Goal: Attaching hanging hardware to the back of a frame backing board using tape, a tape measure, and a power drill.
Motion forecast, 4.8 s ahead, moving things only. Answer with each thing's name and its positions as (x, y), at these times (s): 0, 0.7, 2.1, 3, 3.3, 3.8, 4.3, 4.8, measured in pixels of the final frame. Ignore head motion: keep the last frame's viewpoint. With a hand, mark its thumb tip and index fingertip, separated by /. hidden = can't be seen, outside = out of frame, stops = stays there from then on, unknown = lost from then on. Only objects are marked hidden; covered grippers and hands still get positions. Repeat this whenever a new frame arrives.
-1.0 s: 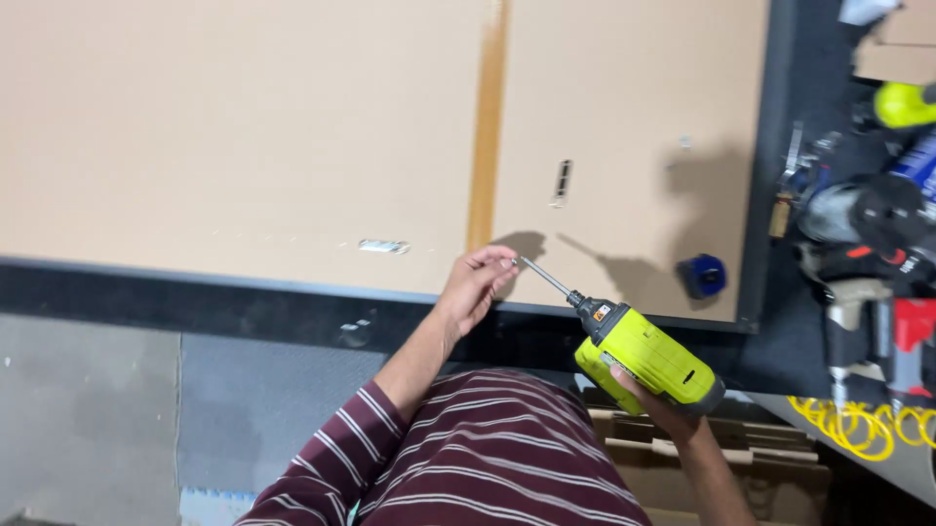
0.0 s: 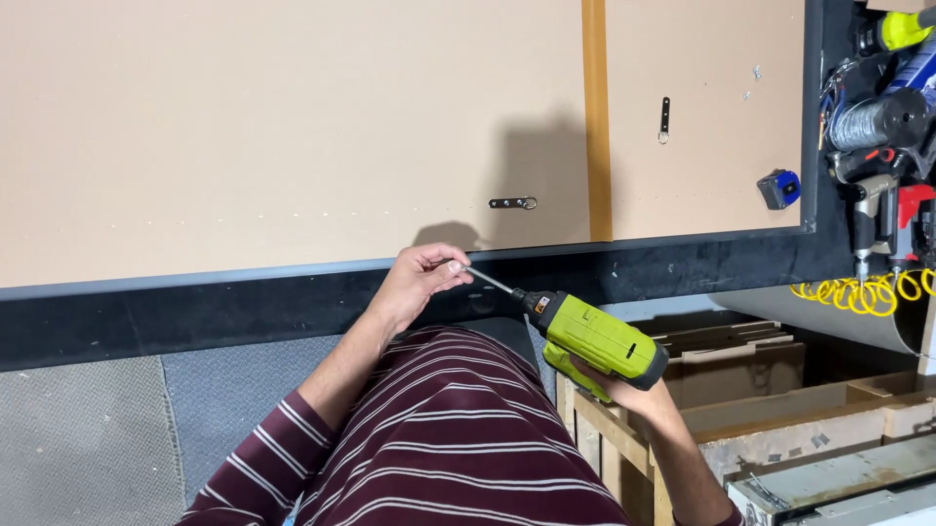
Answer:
green cordless impact driver: (597, 343) (578, 221) (553, 195) (543, 195) stops
left hand: (462, 265)/(469, 261) (497, 205)/(512, 207) (502, 208)/(510, 202) (501, 210)/(509, 204) (494, 210)/(507, 206) (488, 205)/(502, 206) stops
right hand: (559, 362)/(580, 331) (562, 256)/(591, 236) (549, 224)/(577, 214) (535, 225)/(561, 215) (536, 225)/(560, 215) (543, 226)/(562, 219) (543, 227)/(560, 218) (561, 223)/(569, 212)

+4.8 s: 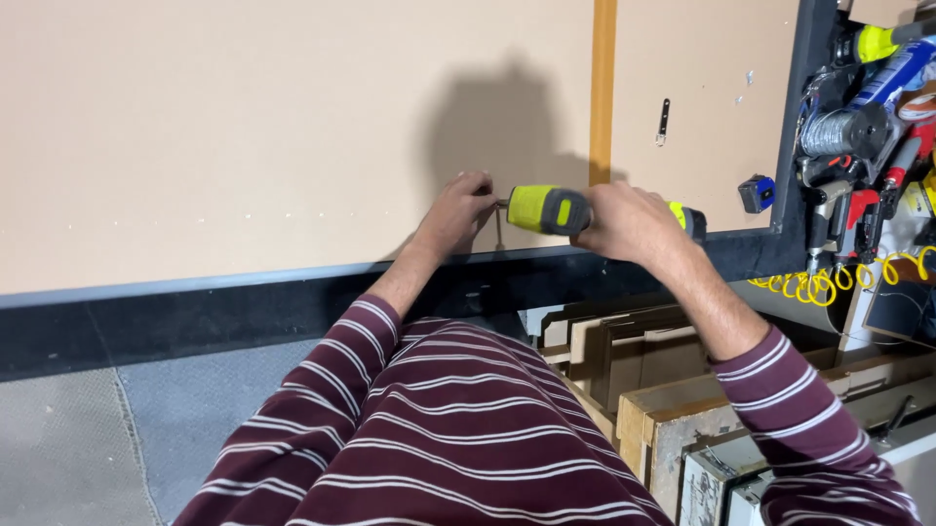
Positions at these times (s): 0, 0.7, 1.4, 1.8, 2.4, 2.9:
green cordless impact driver: (553, 212) (827, 227) outside outside outside (930, 198)
metal D-ring strap hanger: (663, 121) (663, 121) (645, 138) (763, 79) (727, 100) (728, 103)
left hand: (494, 202)/(496, 205) (631, 159)/(621, 131) (634, 147)/(638, 141) (760, 100)/(775, 52) (719, 97)/(724, 93) (728, 84)/(733, 94)
right hand: (576, 241)/(582, 228) (781, 222)/(786, 210) outside outside (903, 187)/(907, 182) (898, 193)/(898, 193)

